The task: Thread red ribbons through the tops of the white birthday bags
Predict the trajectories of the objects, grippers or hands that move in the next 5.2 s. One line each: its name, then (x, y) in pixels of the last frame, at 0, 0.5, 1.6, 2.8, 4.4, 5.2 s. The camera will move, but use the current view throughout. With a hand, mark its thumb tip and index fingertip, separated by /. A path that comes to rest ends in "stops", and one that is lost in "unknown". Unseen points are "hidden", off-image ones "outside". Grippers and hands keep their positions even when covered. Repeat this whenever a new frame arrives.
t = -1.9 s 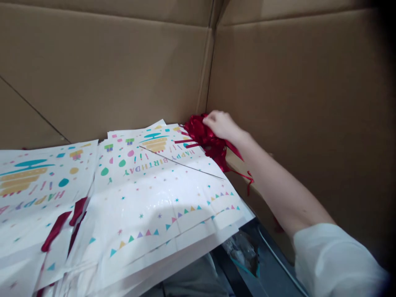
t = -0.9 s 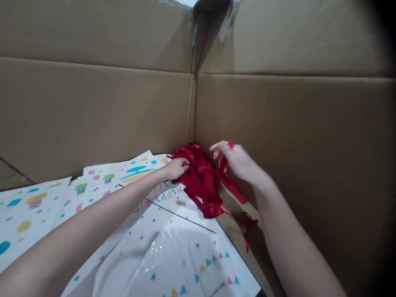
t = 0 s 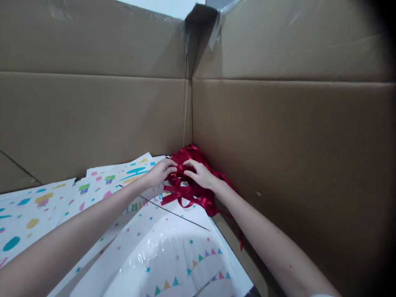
narrow red ribbon scrap: hidden hidden (158, 167) hidden (161, 182) outside
left hand: (178, 169)/(179, 172) (180, 164)/(180, 163) (156, 172)/(151, 177) (178, 174)/(178, 174) (168, 184)/(163, 188) outside
right hand: (185, 173)/(181, 169) (185, 159)/(183, 154) (187, 160)/(185, 158) (183, 173)/(182, 173) (194, 172)/(196, 176) (196, 160)/(200, 164)

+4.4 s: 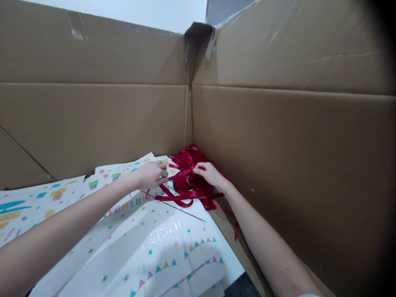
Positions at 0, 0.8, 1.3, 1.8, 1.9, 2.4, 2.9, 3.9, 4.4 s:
bunch of red ribbons: (191, 176) (190, 173) (188, 174) (201, 124) (194, 123) (192, 167) (190, 173) stops
thin metal threading rod: (168, 205) (168, 205) (168, 205) (168, 205) (168, 205) (168, 205) (206, 204) (206, 192) (207, 177)
single red satin ribbon: hidden hidden hidden hidden hidden hidden hidden (185, 160) (6, 128)
narrow red ribbon scrap: (162, 178) outside (171, 135) hidden hidden hidden hidden hidden hidden
left hand: (168, 179)/(164, 183) (21, 174)/(1, 185) (165, 135)/(164, 129) (170, 173)/(171, 167) (162, 188)/(165, 183) (160, 195)/(163, 198) (183, 183)/(193, 186) (189, 156)/(189, 159) (5, 113)/(24, 114)
right hand: (193, 169)/(194, 174) (194, 158)/(198, 162) (194, 169)/(196, 172) (213, 71)/(211, 75) (205, 71)/(201, 72) (193, 165)/(195, 162) (194, 171)/(196, 178) (198, 171)/(194, 166) (193, 164)/(190, 161)

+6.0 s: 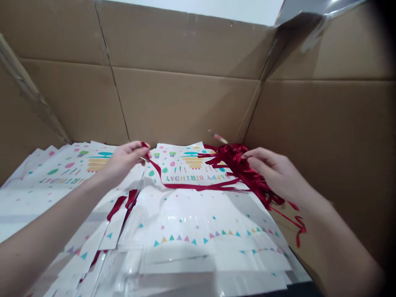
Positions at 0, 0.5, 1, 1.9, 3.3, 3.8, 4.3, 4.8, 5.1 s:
thin metal threading rod: (254, 162) (211, 174) (212, 179) (213, 180) (308, 166) (281, 212) (273, 215) (271, 212) (262, 198)
single red satin ribbon: (170, 185) (182, 178) (182, 178) (189, 173) (275, 122) (215, 182) (209, 185) (200, 187) (224, 191)
white birthday bag: (181, 194) (181, 194) (181, 194) (181, 194) (181, 194) (170, 185) (168, 189) (157, 178) (162, 168)
left hand: (148, 149)/(148, 152) (177, 168)/(176, 174) (177, 170)/(177, 172) (176, 169)/(178, 173) (161, 180)/(156, 171) (154, 175)/(149, 165) (146, 173)/(141, 171) (126, 150)/(125, 150) (143, 147)/(145, 142)
right hand: (246, 158)/(241, 159) (210, 174)/(204, 173) (209, 177)/(203, 176) (211, 177)/(203, 177) (274, 132)/(264, 141) (217, 181)/(212, 182) (214, 184)/(210, 186) (202, 186)/(199, 189) (203, 172)/(201, 176)

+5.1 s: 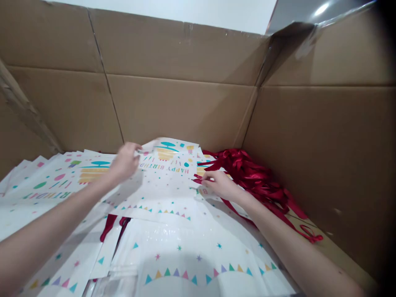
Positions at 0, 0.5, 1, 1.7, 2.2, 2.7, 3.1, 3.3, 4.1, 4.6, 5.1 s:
thin metal threading rod: (266, 210) (256, 204) (248, 204) (248, 205) (249, 207) (248, 206) (249, 206) stops
single red satin ribbon: (226, 202) (232, 212) (233, 215) (237, 218) (239, 220) (240, 220) (241, 220) (242, 220) (246, 221) (202, 200) (246, 224)
white birthday bag: (160, 177) (164, 181) (164, 178) (169, 176) (172, 176) stops
left hand: (140, 156)/(142, 150) (189, 211)/(193, 199) (191, 204)/(191, 202) (193, 205)/(187, 205) (192, 199)/(191, 205) (191, 201)/(190, 204) (194, 201)/(193, 204) (194, 204)/(191, 204) (190, 197)/(190, 205) (191, 196)/(190, 205) (193, 205)/(197, 201)
right hand: (203, 182)/(201, 185) (208, 201)/(212, 205) (210, 202)/(213, 207) (212, 202)/(216, 208) (211, 204)/(215, 210) (211, 202)/(215, 207) (211, 201)/(213, 208) (209, 202)/(211, 209) (211, 199)/(212, 208) (210, 198)/(208, 208) (212, 201)/(204, 197)

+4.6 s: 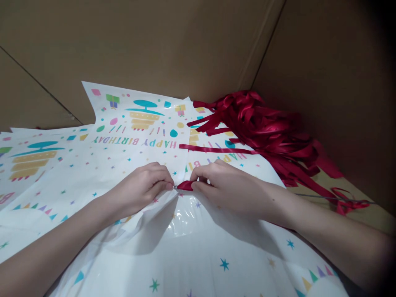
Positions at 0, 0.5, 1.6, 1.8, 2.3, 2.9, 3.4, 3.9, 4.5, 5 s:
thin metal threading rod: (266, 192) (263, 192) (256, 193) (255, 194) (246, 191) (241, 192) (231, 190) (218, 186) (203, 183) (178, 183)
single red satin ribbon: (187, 186) (260, 219) (198, 194) (230, 211) (219, 197) (212, 197) (205, 201) (221, 196) (208, 189) (198, 187)
left hand: (169, 180)/(171, 191) (173, 193)/(181, 183) (176, 200)/(181, 185) (176, 201)/(181, 182) (174, 202)/(183, 173) (176, 198)/(181, 175) (182, 215)/(181, 208) (174, 206)/(182, 193) (176, 206)/(183, 181) (174, 205)/(183, 181)
right hand: (199, 180)/(196, 195) (204, 182)/(191, 178) (197, 186)/(194, 189) (204, 186)/(206, 188) (215, 189)/(227, 198) (226, 193)/(228, 202) (226, 193)/(216, 199) (224, 184)/(226, 192) (212, 181)/(216, 189) (213, 181)/(216, 190)

